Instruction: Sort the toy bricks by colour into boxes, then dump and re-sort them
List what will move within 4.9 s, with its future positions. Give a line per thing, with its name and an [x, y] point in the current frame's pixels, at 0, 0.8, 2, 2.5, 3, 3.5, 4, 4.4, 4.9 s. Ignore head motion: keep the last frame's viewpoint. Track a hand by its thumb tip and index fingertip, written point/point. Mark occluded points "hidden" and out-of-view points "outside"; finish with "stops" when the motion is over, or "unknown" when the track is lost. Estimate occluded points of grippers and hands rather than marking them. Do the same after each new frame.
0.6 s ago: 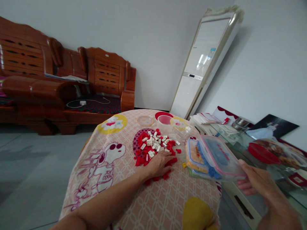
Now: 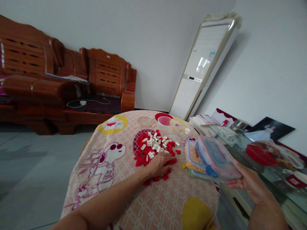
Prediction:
pink-rimmed clear lid: [219, 157] [160, 151] [161, 154] [160, 153] [161, 144] [159, 149] [158, 150] [157, 148] [137, 105]
small clear rectangular box: [215, 164] [159, 155] [160, 159] [158, 158] [159, 152] [157, 155] stops
blue toy bricks: [215, 158] [159, 152] [160, 156] [159, 154] [159, 149] [157, 151] stops
right hand: [233, 161]/[227, 167] [175, 154]/[168, 157] [173, 154]/[171, 165] [171, 154]/[172, 162] [170, 154]/[166, 164] [172, 156]/[172, 168] [173, 155]/[173, 165] stops

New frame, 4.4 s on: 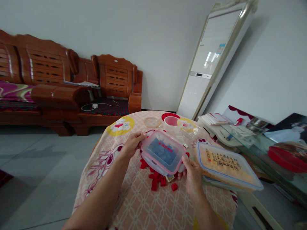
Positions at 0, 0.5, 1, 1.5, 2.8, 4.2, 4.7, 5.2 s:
pink-rimmed clear lid: [164, 151] [141, 105] [150, 119] stops
small clear rectangular box: [163, 157] [164, 156] [164, 155] [164, 155] [166, 143] [177, 135] [178, 135] [180, 135]
blue toy bricks: [163, 154] [164, 154] [164, 154] [163, 153] [162, 148] [169, 159] [171, 155] [165, 152]
left hand: [149, 136]/[145, 139] [132, 109]/[130, 109] [148, 124]/[150, 126] [148, 127]/[150, 124] [148, 132]/[157, 134] [173, 152]/[177, 147] [171, 158]/[175, 153] [164, 144]/[168, 140]
right hand: [184, 157]/[185, 170] [184, 158]/[183, 170] [180, 158]/[181, 171] [181, 161]/[181, 168] [177, 156]/[175, 159] [194, 150]/[183, 149] [194, 151]/[184, 149] [197, 151]/[186, 149]

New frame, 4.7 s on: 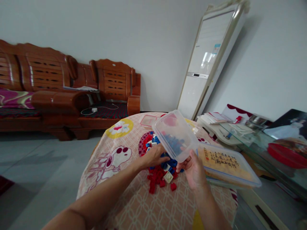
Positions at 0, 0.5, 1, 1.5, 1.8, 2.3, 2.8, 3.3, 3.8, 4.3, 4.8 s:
small clear rectangular box: [175, 135] [177, 135] [179, 136] [174, 139] [167, 147] [180, 127] [212, 134] [214, 137] [217, 138] [210, 140] [210, 140]
blue toy bricks: [170, 156] [164, 153] [162, 150] [163, 142] stops
left hand: [170, 159]/[174, 154] [163, 144]/[167, 141] [169, 171]/[171, 167] [149, 126]/[158, 131] [152, 126]/[151, 135] [163, 123]/[164, 122] [201, 132]/[196, 125] [203, 140]/[199, 128] [203, 137]/[200, 128] [200, 138]/[197, 136] [205, 150]/[202, 151]
right hand: [191, 151]/[181, 149] [194, 150]/[184, 148] [194, 151]/[187, 151] [181, 159]/[187, 149] [180, 163]/[184, 147] [182, 162]/[180, 151] [169, 173]/[166, 171] [170, 174]/[165, 170] [169, 174]/[166, 172] [170, 173]/[167, 170] [171, 172]/[169, 173]

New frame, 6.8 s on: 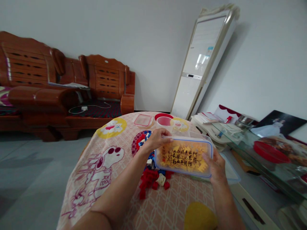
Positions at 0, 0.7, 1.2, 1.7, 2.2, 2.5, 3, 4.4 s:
blue-rimmed lid with calligraphy: [184, 156] [195, 148] [201, 142] [196, 142] [195, 145] [186, 147] stops
large clear rectangular box: [184, 160] [195, 153] [201, 147] [195, 147] [194, 150] [185, 151] [182, 152] [183, 153]
yellow toy bricks: [185, 158] [195, 150] [201, 145] [196, 144] [195, 148] [186, 149] [183, 150] [184, 150]
left hand: [174, 140]/[171, 138] [172, 138]/[171, 136] [171, 131]/[169, 133] [182, 142]/[176, 144] [168, 133]/[166, 131] [169, 138]/[169, 137] [166, 139]/[165, 136] [163, 137]/[165, 136]
right hand: [203, 155]/[205, 144] [216, 152]/[214, 148] [219, 150]/[217, 148] [214, 150]/[212, 147] [214, 150]/[214, 148] [207, 149]/[206, 146] [208, 149]/[206, 157] [207, 153]/[202, 146]

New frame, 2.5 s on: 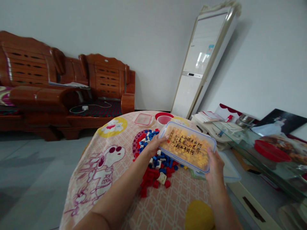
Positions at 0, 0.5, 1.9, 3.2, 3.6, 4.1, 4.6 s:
blue-rimmed lid with calligraphy: [186, 146] [183, 146] [184, 146] [141, 121] [140, 106] [144, 119] [144, 120]
large clear rectangular box: [186, 150] [183, 151] [183, 152] [189, 148] [190, 148] [190, 147] [194, 144]
yellow toy bricks: [187, 148] [184, 149] [184, 149] [189, 146] [190, 146] [190, 145] [193, 143]
left hand: [169, 137]/[169, 136] [166, 138]/[166, 135] [163, 136]/[165, 135] [116, 118]/[120, 117] [133, 104]/[132, 107] [147, 131]/[148, 129] [152, 147]/[154, 142]
right hand: [208, 148]/[206, 145] [208, 148]/[207, 156] [208, 152]/[203, 144] [210, 150]/[209, 145] [210, 150]/[209, 144] [210, 149]/[209, 142] [209, 148]/[220, 142]

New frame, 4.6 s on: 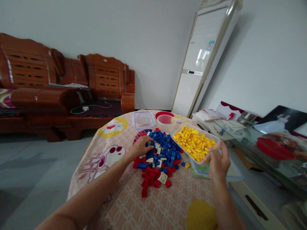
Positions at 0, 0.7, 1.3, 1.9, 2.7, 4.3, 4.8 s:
large clear rectangular box: [195, 143] [181, 142] [183, 141] [186, 142] [198, 141] [233, 153] [232, 153]
yellow toy bricks: [194, 142] [169, 142] [166, 153] [165, 159] [165, 158] [158, 150] [158, 150]
lidded box of green bricks: [211, 167] [211, 167] [211, 167] [211, 167] [211, 167] [216, 167] [220, 166]
left hand: [153, 146]/[154, 142] [155, 148]/[156, 142] [156, 143]/[158, 138] [170, 153]/[169, 151] [161, 150]/[163, 144] [193, 157]/[192, 156] [195, 157]/[192, 145]
right hand: [210, 147]/[221, 141] [177, 154]/[186, 140] [183, 160]/[193, 148] [188, 160]/[200, 149] [203, 152]/[218, 142] [254, 166]/[251, 161] [249, 168]/[245, 162]

